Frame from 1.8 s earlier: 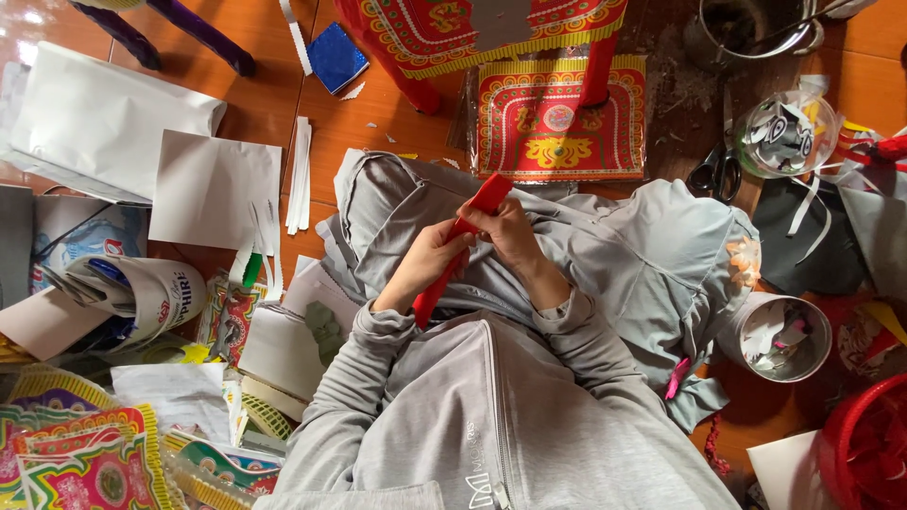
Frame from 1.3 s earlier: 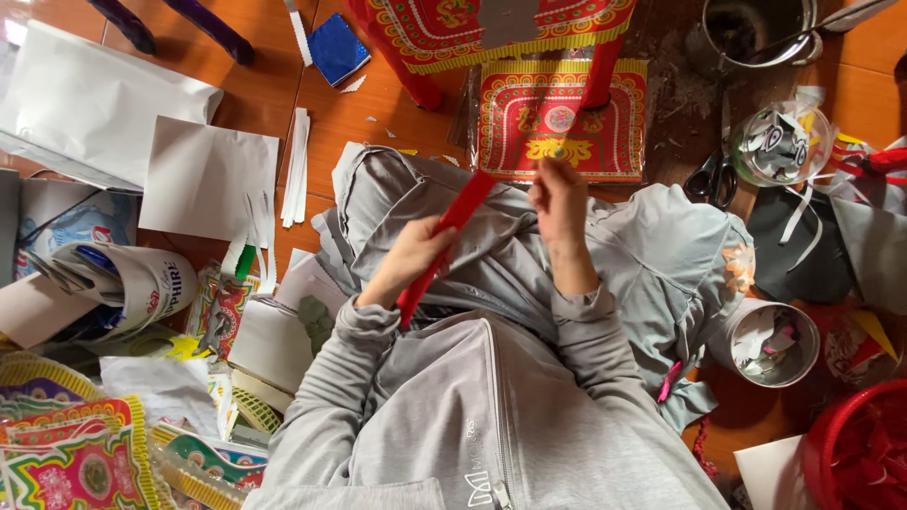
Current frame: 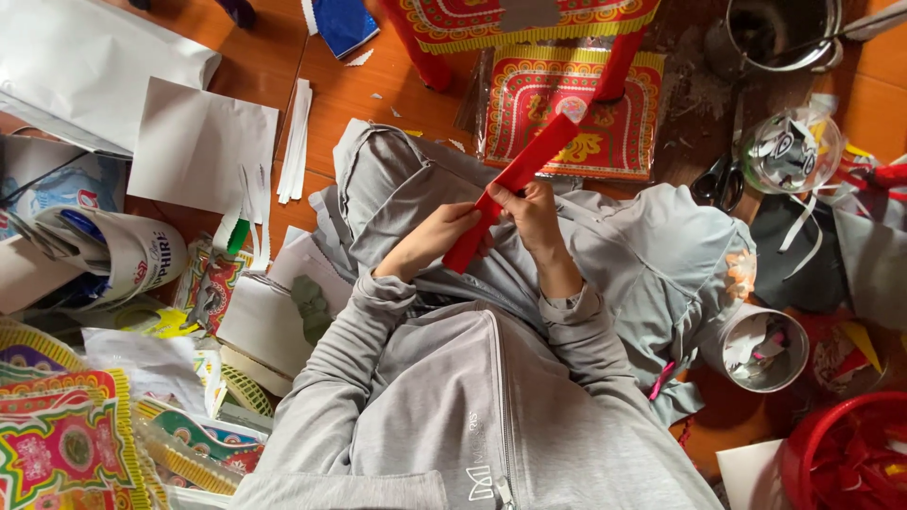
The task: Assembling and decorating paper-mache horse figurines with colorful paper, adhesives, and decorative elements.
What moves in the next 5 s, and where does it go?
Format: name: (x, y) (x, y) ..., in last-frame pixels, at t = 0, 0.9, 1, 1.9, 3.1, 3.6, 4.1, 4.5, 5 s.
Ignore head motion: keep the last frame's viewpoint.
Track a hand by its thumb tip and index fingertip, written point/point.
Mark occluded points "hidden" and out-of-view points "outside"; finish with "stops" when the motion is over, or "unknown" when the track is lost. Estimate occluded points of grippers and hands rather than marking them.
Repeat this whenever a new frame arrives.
red paper strip: (510, 191) (519, 185) (519, 181) (503, 201) (517, 260) (445, 194) (399, 116) (413, 110) (431, 110)
left hand: (479, 211)/(490, 223) (462, 225)/(466, 238) (461, 224)/(463, 239) (484, 211)/(489, 225) (441, 260)/(439, 265) (441, 174)/(470, 184) (403, 95)/(412, 103) (419, 94)/(428, 100) (435, 97)/(450, 94)
right hand: (492, 185)/(494, 200) (511, 169)/(517, 171) (514, 165)/(522, 170) (485, 194)/(467, 196) (526, 252)/(517, 256) (463, 213)/(453, 206) (520, 238)/(509, 251) (713, 387)/(707, 392) (637, 380)/(630, 378)

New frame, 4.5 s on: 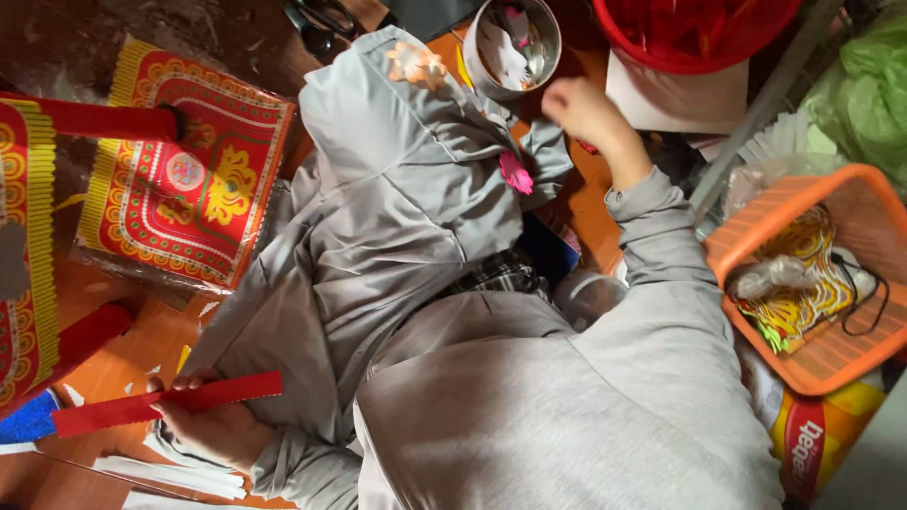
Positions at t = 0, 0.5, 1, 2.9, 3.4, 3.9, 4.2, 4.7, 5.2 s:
red paper strip: (170, 402) (168, 390) (164, 398) (300, 348) (296, 349) (295, 338) (286, 332) (191, 439) (161, 359)
left hand: (150, 397)/(160, 384) (151, 390)/(153, 366) (145, 397)/(144, 372) (285, 354)/(294, 333) (284, 359)/(291, 334) (283, 346)/(290, 324) (282, 342)/(287, 320) (173, 458)/(178, 432) (157, 386)/(153, 387)
right hand: (544, 106)/(550, 109) (532, 162)/(529, 165) (531, 175)/(516, 158) (469, 46)/(462, 40) unknown

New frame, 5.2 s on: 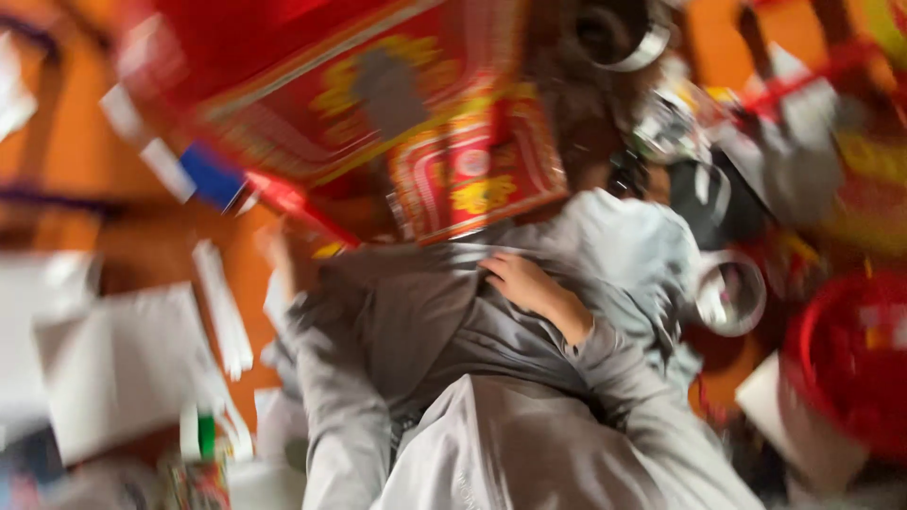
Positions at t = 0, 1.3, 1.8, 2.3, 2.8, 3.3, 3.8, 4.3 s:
red paper strip: (300, 208) (330, 222) stops
pink and green paper saddle cutout with white back: hidden hidden hidden (761, 293) (659, 187) (464, 229) (488, 289) (472, 239)
right hand: (490, 277)/(483, 262) (727, 311)/(732, 300) (742, 296)/(746, 291) (728, 313)/(735, 315) (641, 209)/(658, 207) (487, 206)/(475, 197) (482, 256)/(471, 246) (566, 218)/(559, 206)

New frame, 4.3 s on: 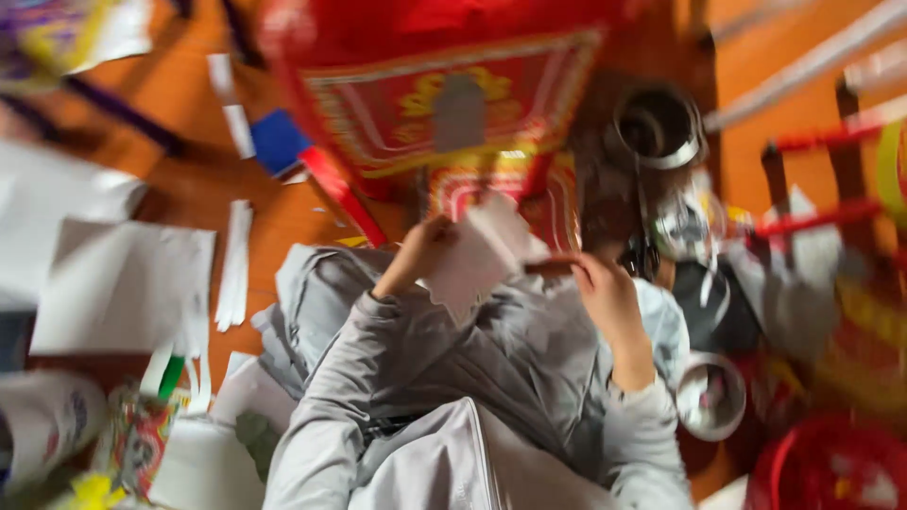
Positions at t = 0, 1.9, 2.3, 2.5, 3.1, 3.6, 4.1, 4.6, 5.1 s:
pink and green paper saddle cutout with white back: (479, 258) (475, 220) (473, 214) (476, 216) (475, 220) (477, 215) (475, 203) stops
thin glue brush: hidden hidden hidden (733, 149) (702, 194) (507, 206) (506, 189) (512, 228) (517, 258)
left hand: (454, 236)/(455, 228) (452, 223)/(454, 213) (448, 219)/(447, 200) (451, 223)/(453, 207) (451, 220)/(452, 206) (455, 221)/(454, 208) (463, 228)/(470, 225) (474, 248)/(467, 221) (449, 218)/(454, 220)

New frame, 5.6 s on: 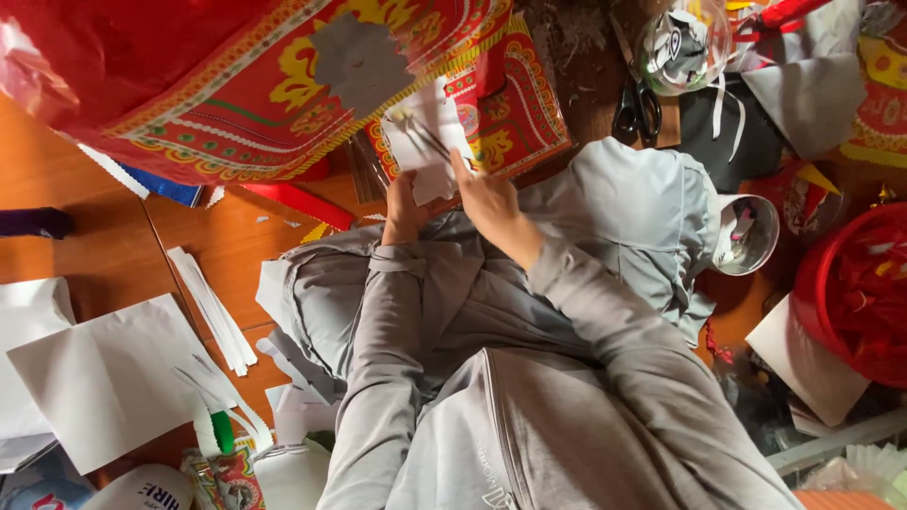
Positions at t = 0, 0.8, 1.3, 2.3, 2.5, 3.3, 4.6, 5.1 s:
pink and green paper saddle cutout with white back: (427, 139) (433, 149) (429, 144) (435, 169) (441, 176) (395, 217) outside outside
thin glue brush: (429, 139) (461, 126) (474, 213) outside outside stops
left hand: (413, 170)/(432, 164) (414, 174)/(431, 168) (409, 174)/(425, 168) (424, 193)/(437, 191) (419, 212)/(430, 202) (299, 266)/(281, 262) (238, 98)/outside (247, 99)/outside
right hand: (470, 187)/(455, 151) (493, 158)/(486, 121) (516, 259)/(499, 229) (668, 49)/(668, 42) (570, 88)/(562, 70) (425, 246)/(386, 227) outside outside

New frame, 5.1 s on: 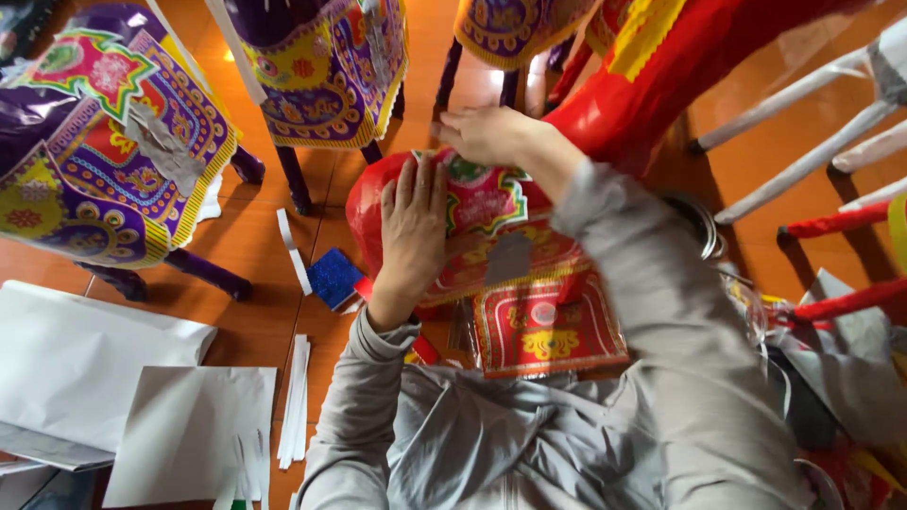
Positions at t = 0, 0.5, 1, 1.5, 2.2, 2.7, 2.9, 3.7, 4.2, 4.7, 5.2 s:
red paper strip: (419, 344) (419, 344) (419, 344) (419, 344) (391, 301) (384, 325) (387, 325) (388, 409) (412, 488) (400, 502) outside
large brown-handled scissors: hidden hidden hidden hidden hidden hidden hidden (539, 429) (515, 464) (513, 483) (520, 491)
left hand: (484, 238)/(437, 162) (467, 230)/(423, 157) (447, 243)/(416, 168) (343, 325)/(325, 314) (412, 314)/(388, 323) (405, 323)/(384, 331) (403, 321)/(390, 325) (372, 338)/(378, 334) (384, 364)/(385, 355) (378, 368)/(380, 358) (388, 374)/(388, 361)
right hand: (443, 144)/(443, 133) (510, 213)/(505, 148) (555, 215)/(541, 182) (603, 324)/(611, 325) (595, 278)/(597, 267) (566, 238)/(565, 219) (600, 250)/(599, 232) (568, 457)/(527, 439) (563, 484)/(492, 467) (559, 494)/(493, 486) (559, 500)/(495, 495)

